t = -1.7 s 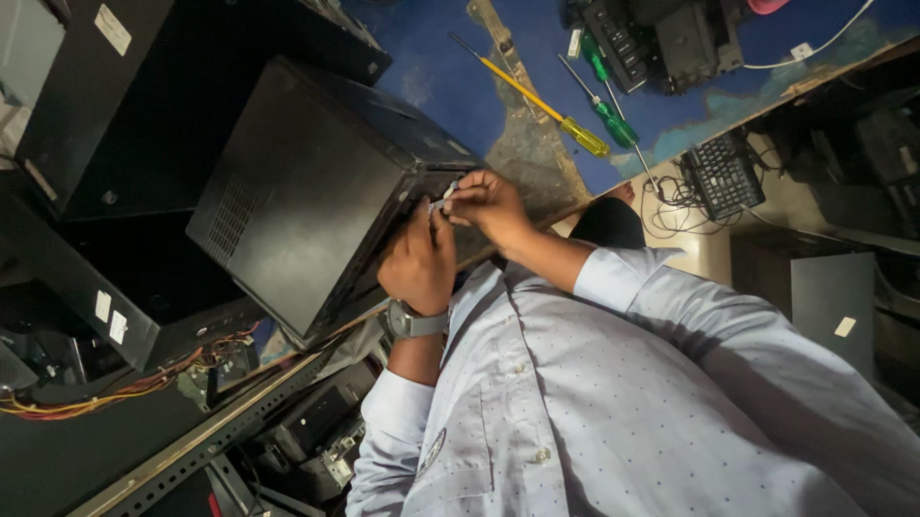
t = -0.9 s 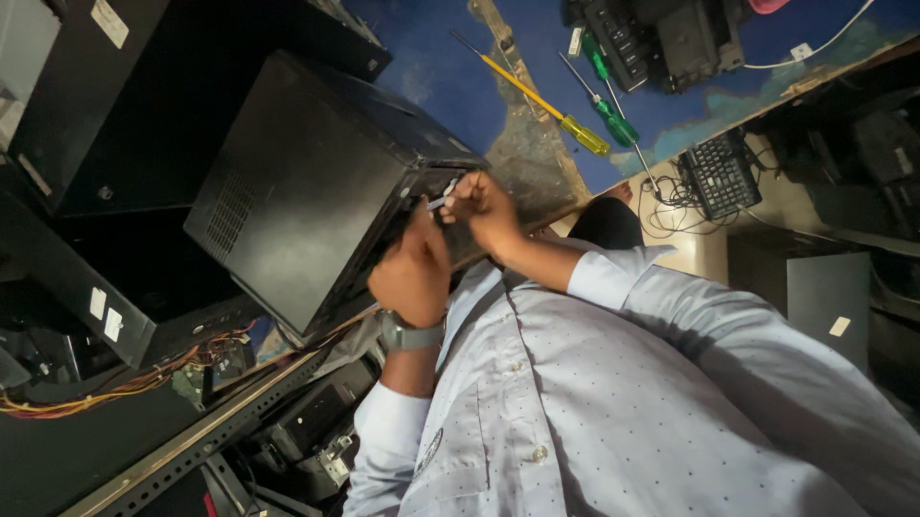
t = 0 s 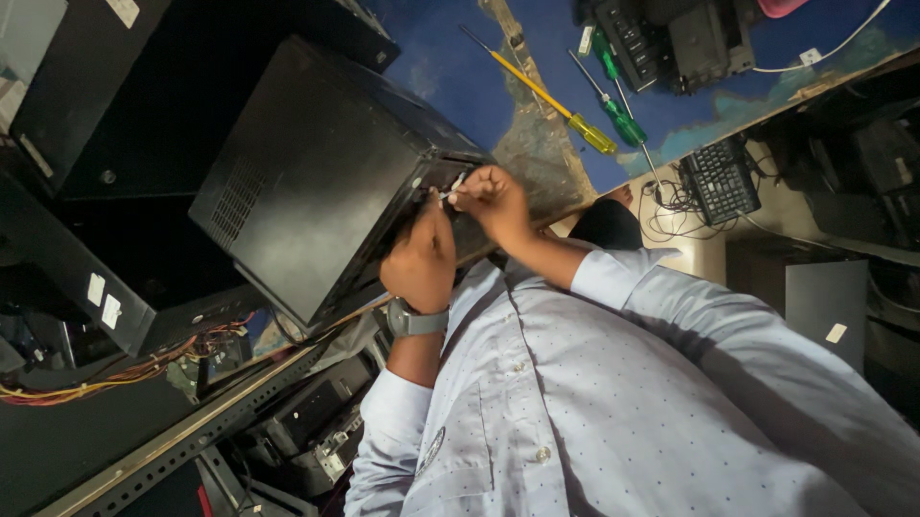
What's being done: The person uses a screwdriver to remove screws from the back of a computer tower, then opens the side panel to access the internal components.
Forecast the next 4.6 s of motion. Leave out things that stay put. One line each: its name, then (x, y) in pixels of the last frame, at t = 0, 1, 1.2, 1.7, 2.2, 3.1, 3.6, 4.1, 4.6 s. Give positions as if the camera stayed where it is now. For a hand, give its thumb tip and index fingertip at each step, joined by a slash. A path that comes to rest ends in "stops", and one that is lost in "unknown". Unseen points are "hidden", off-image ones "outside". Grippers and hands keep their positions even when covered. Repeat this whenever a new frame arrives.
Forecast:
left hand: (435, 207)/(434, 193) (444, 210)/(436, 198) (443, 209)/(436, 195) (437, 200)/(429, 189) (433, 198)/(427, 189) (442, 212)/(439, 192) (434, 208)/(438, 186) (445, 209)/(434, 179) (451, 190)/(423, 157)
right hand: (456, 195)/(465, 187) (458, 188)/(457, 185) (457, 186)/(456, 185) (458, 186)/(458, 184) (458, 183)/(460, 181) (467, 191)/(480, 186) (469, 187)/(481, 180) (472, 193)/(490, 177) (470, 193)/(487, 184)

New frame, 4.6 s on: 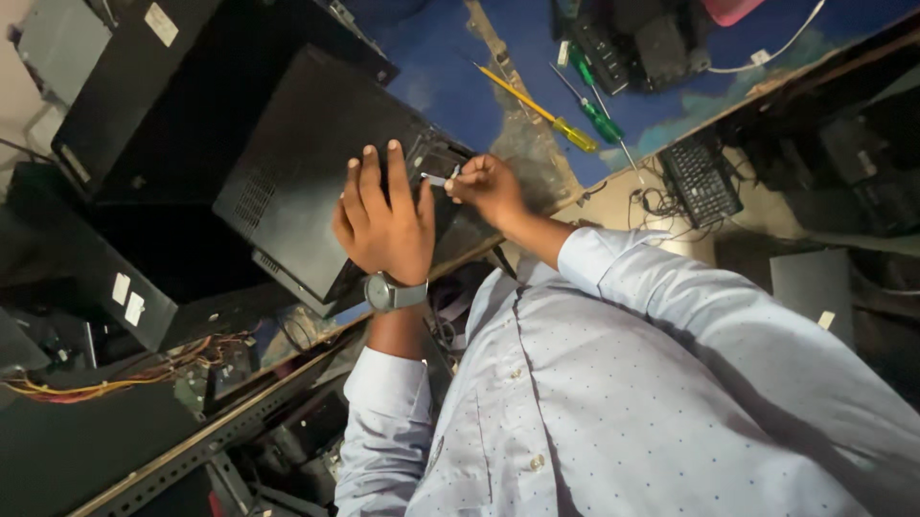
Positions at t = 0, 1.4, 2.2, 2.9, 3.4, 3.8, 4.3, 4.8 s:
small silver metal bracket: (438, 180) (440, 184) (443, 183) (442, 185) (443, 185) (445, 181) (480, 142) (480, 142)
left hand: (421, 176)/(391, 144) (426, 175)/(384, 153) (424, 173)/(384, 152) (428, 176)/(389, 154) (428, 181)/(389, 153) (429, 181)/(388, 151) (462, 183)/(425, 159) (566, 200)/(564, 194)
right hand: (448, 184)/(465, 175) (456, 188)/(462, 176) (455, 183)/(463, 174) (455, 189)/(475, 155) (461, 190)/(477, 156) (465, 190)/(475, 156) (615, 132)/(619, 121) (635, 119)/(644, 105)

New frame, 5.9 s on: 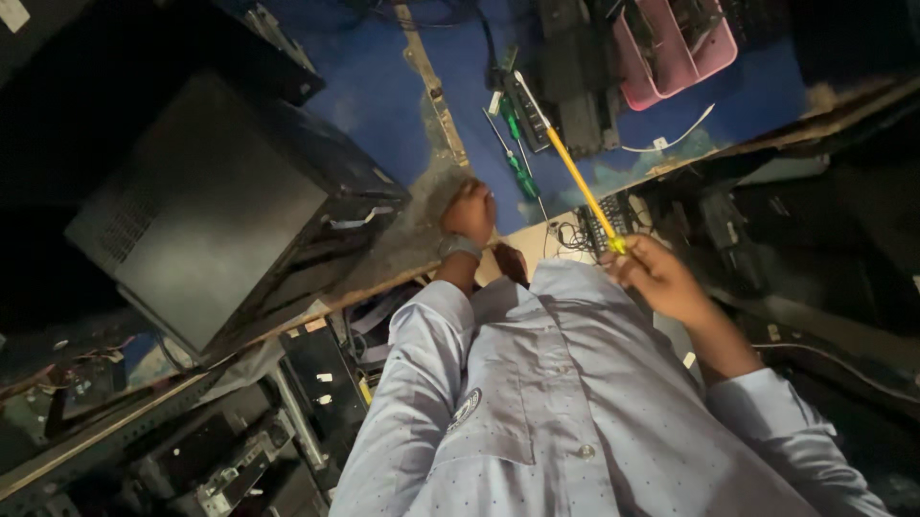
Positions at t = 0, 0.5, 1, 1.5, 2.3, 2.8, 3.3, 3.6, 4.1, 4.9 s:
yellow long screwdriver: (579, 178) (563, 235) (544, 273) (542, 283) (531, 271) (505, 266) stops
left hand: (491, 197)/(490, 193) (438, 217)/(430, 206) (408, 268)/(411, 252) (404, 277)/(406, 265) (399, 265)/(401, 250) (392, 236)/(392, 231) (399, 231)/(397, 219) (403, 230)/(402, 217) (407, 231)/(404, 216) (437, 243)/(447, 228)
right hand: (623, 264)/(613, 260) (614, 286)/(621, 292) (593, 323)/(604, 328) (591, 333)/(604, 328) (586, 311)/(603, 337) (546, 308)/(558, 336) (541, 307)/(548, 335) (544, 307)/(548, 335) (545, 309)/(549, 342) (556, 309)/(544, 333)

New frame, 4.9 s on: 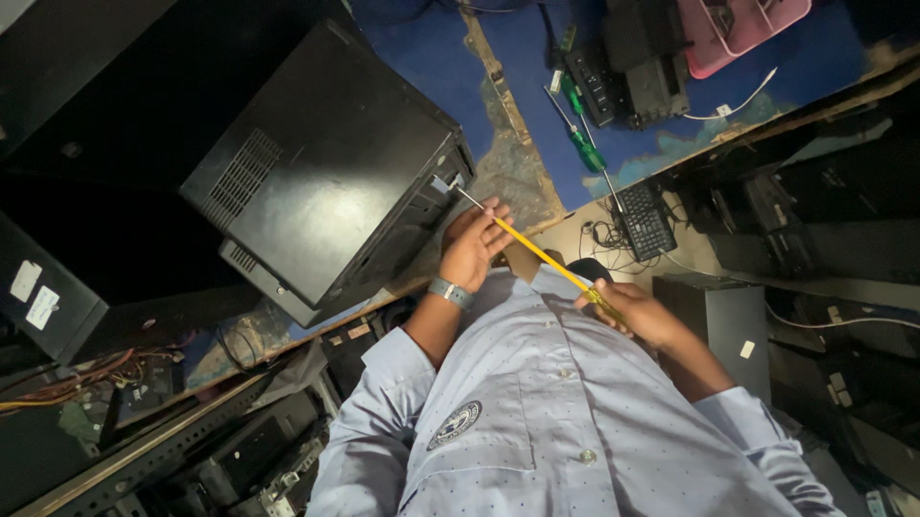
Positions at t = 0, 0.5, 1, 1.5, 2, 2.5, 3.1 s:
left hand: (487, 215)/(495, 204) (491, 213)/(492, 211) (502, 221)/(497, 220) (503, 228)/(499, 220) (502, 234)/(504, 215) (500, 239)/(503, 224) (504, 242)/(506, 228)

